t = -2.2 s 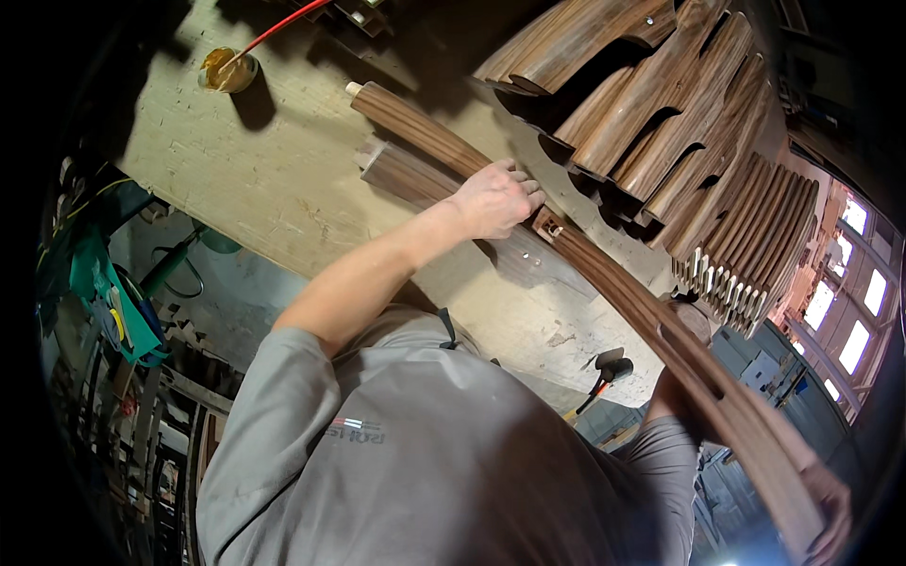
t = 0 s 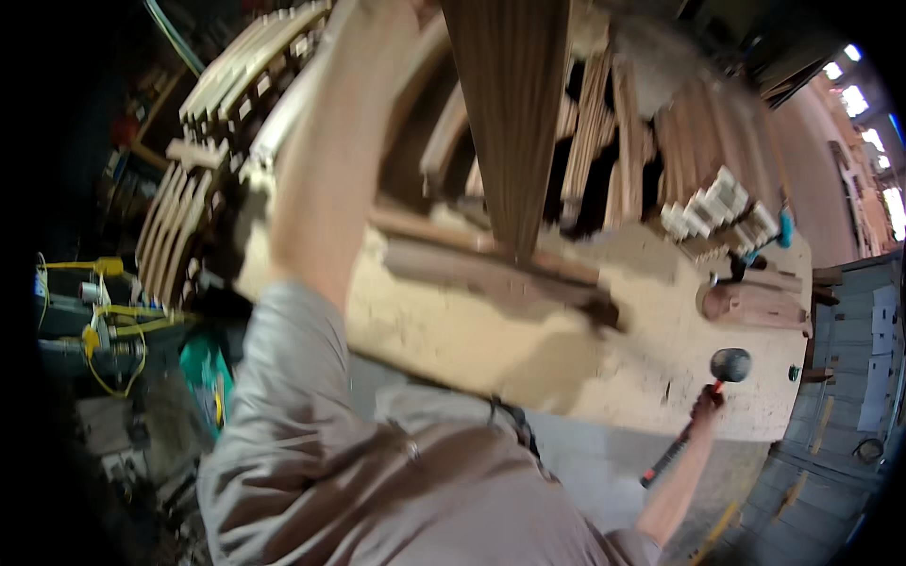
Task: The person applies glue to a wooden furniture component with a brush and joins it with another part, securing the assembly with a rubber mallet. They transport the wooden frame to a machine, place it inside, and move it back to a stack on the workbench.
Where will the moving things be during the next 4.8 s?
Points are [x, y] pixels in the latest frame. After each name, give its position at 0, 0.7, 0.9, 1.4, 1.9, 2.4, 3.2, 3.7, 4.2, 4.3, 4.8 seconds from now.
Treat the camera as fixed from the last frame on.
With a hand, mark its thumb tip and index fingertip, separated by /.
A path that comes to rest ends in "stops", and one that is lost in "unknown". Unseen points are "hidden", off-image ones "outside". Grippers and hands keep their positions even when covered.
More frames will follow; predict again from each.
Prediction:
wide tapered wooden board: [510, 99] [542, 31] [534, 52] [477, 106] [478, 107] [478, 148] [501, 137] [479, 36] [453, 24] stops
curved wooden crosspiece with holes: [495, 280] [495, 280] [495, 280] [495, 280] [495, 280] [495, 280] [501, 329] hidden hidden hidden hidden
rubber mallet with orange handle: [712, 396] hidden hidden hidden hidden [666, 353] [651, 373] stops

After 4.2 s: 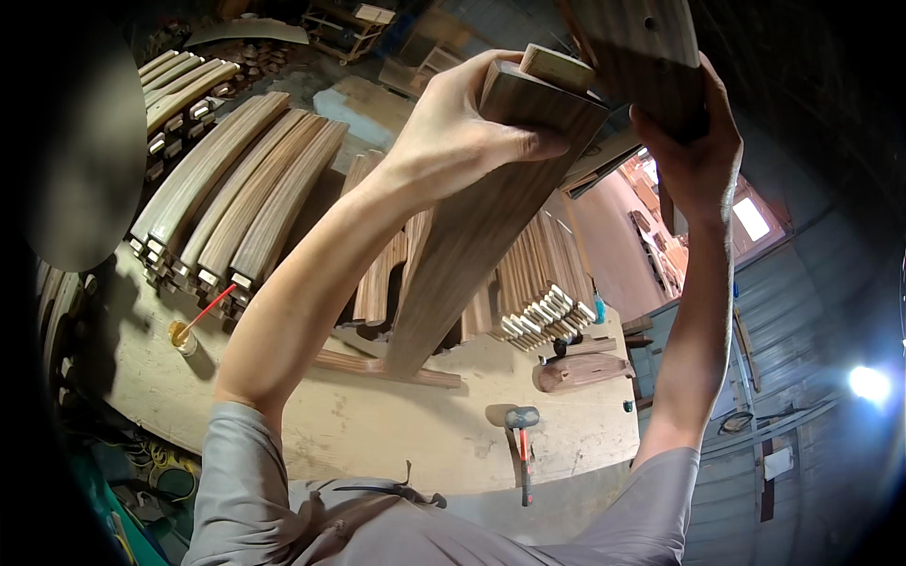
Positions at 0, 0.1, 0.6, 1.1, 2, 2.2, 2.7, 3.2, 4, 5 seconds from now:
wide tapered wooden board: [474, 219] [476, 217] [471, 215] [496, 200] [496, 200] [496, 200] [447, 231] [425, 227] [481, 221] [478, 219]
curved wooden crosspiece with holes: [644, 50] [643, 44] [622, 33] [609, 30] [578, 43] [587, 55] outside outside [527, 8] [489, 8]
rubber mallet with orange handle: [522, 443] [522, 443] [522, 443] [522, 443] [522, 443] [522, 443] [522, 443] [508, 434] [872, 225] hidden
left hand: [564, 149]/[551, 71] [564, 145]/[550, 68] [558, 133]/[542, 66] outside outside outside outside outside outside outside
right hand: [639, 107]/[688, 53] [635, 105]/[679, 50] [630, 48]/outside [662, 89]/[670, 4] [670, 74]/[670, 22] [669, 86]/[670, 37] [651, 241]/[673, 218] [503, 451]/[510, 449] [803, 175]/[790, 155] [754, 70]/[744, 56]

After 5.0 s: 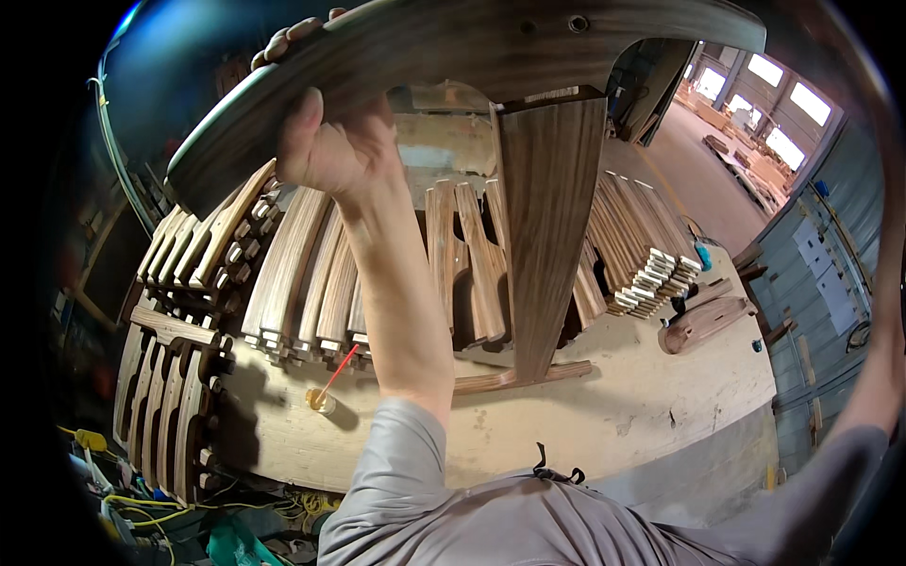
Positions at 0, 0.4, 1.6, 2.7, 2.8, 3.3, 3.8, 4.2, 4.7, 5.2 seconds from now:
narrow wooden rail with tenon: [488, 382] [488, 382] [488, 382] [476, 491] [455, 501] [409, 493] [410, 460] [405, 469] [405, 469] hidden
wide tapered wooden board: [546, 233] [549, 234] [501, 255] [618, 376] [611, 399] [563, 473] [548, 470] [540, 474] stops
curved wooden crosspiece with holes: [460, 42] [456, 44] [394, 50] [747, 247] [755, 256] [649, 375] [646, 418] [639, 445] stops
left hand: [316, 96]/[272, 49] [310, 99]/[264, 55] [307, 159]/[293, 78] [626, 400]/[625, 327] [613, 426]/[613, 358] [558, 498]/[562, 455] [538, 488]/[549, 455] [535, 491]/[541, 458] [666, 514]/[665, 512] [703, 508]/[703, 508]
right hand: outside outside [769, 120]/[778, 107] [792, 347]/[789, 338] [793, 354]/[792, 344] [671, 455]/[682, 444] [648, 491]/[663, 483] [627, 536]/[635, 532] outside [666, 565]/[666, 563]

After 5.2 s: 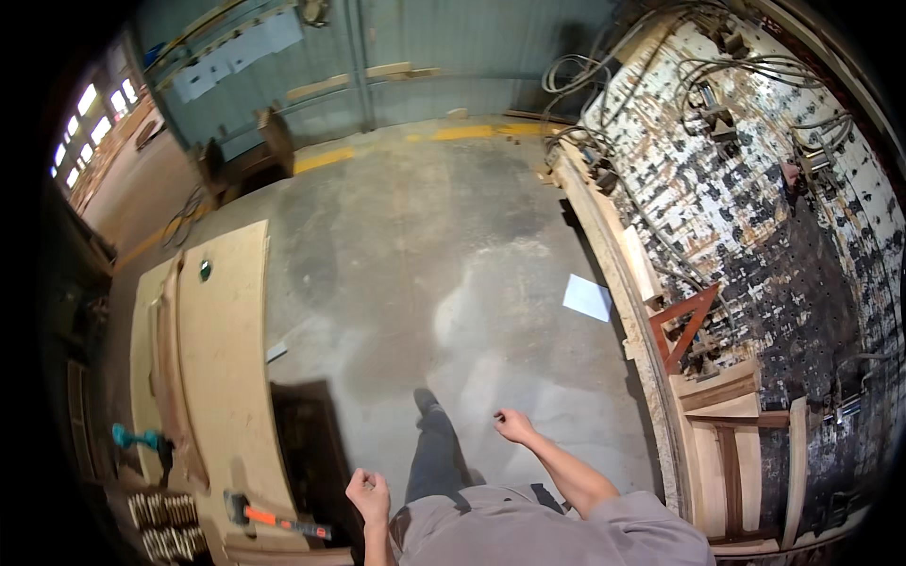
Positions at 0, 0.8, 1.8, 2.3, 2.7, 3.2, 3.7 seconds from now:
left hand: [375, 474]/[371, 483] [488, 126]/[491, 120] [621, 1]/outside unknown
right hand: [498, 422]/[497, 414] [559, 344]/[557, 350] [534, 242]/[531, 247] [571, 178]/[570, 186] [534, 188]/[531, 196] [507, 213]/[505, 215] [496, 260]/[496, 261]

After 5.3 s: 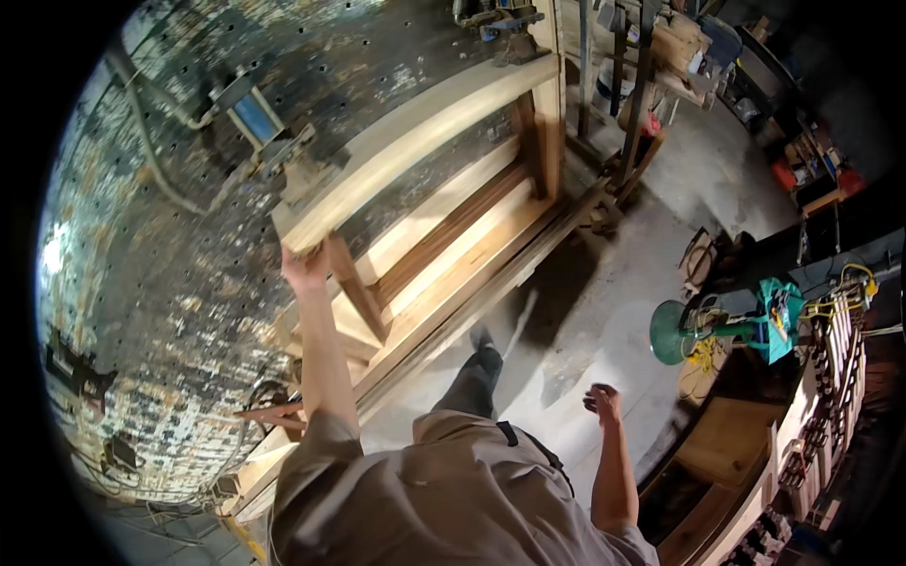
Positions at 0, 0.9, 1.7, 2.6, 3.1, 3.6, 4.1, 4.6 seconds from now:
curved white-faced spacer board: hidden hidden hidden [449, 185] [475, 196] [435, 112] [403, 102] [378, 117]
left hand: [291, 236]/[304, 223] [327, 278]/[328, 263] [320, 282]/[321, 268] [325, 266]/[325, 257] [347, 292]/[351, 276] [307, 205]/[288, 208] [306, 192]/[276, 201] [450, 372]/[445, 374]
right hand: [598, 387]/[595, 386] [525, 111]/[511, 108] [515, 113]/[505, 112] [531, 115]/[518, 110] [572, 130]/[562, 139] [541, 59]/[537, 42] [534, 50]/[544, 41] [489, 227]/[468, 213]

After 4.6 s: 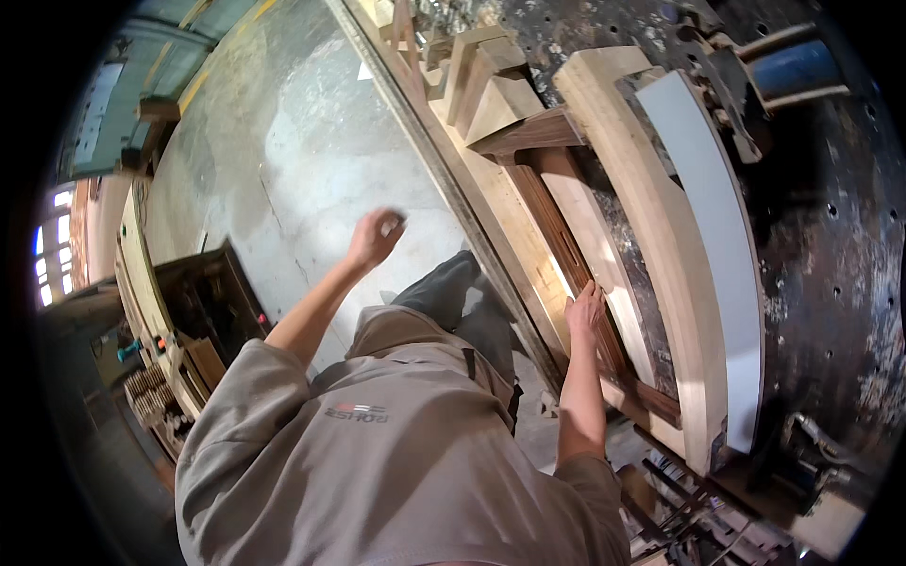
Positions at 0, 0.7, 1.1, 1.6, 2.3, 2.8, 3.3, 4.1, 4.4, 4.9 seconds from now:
assembled H-shaped wooden frame: [569, 262] [506, 261] [449, 282] [355, 290] [283, 224] [235, 182] [182, 156] [171, 101] [160, 100] [151, 111]
left hand: [402, 224]/[401, 217] [350, 377]/[346, 372] [353, 338]/[357, 329] [288, 284]/[299, 269] [238, 201]/[246, 199] [199, 165]/[211, 157] [165, 156]/[175, 153] [152, 121]/[158, 116] [139, 114]/[147, 113] [127, 140]/[138, 138]
right hand: [571, 297]/[595, 279] [524, 316]/[542, 299] [498, 362]/[519, 329] [418, 364]/[414, 325] [367, 264]/[350, 223] [295, 222]/[299, 184] [204, 154]/[225, 156] [193, 81]/[203, 87] [181, 74]/[188, 77] [159, 78]/[158, 84]

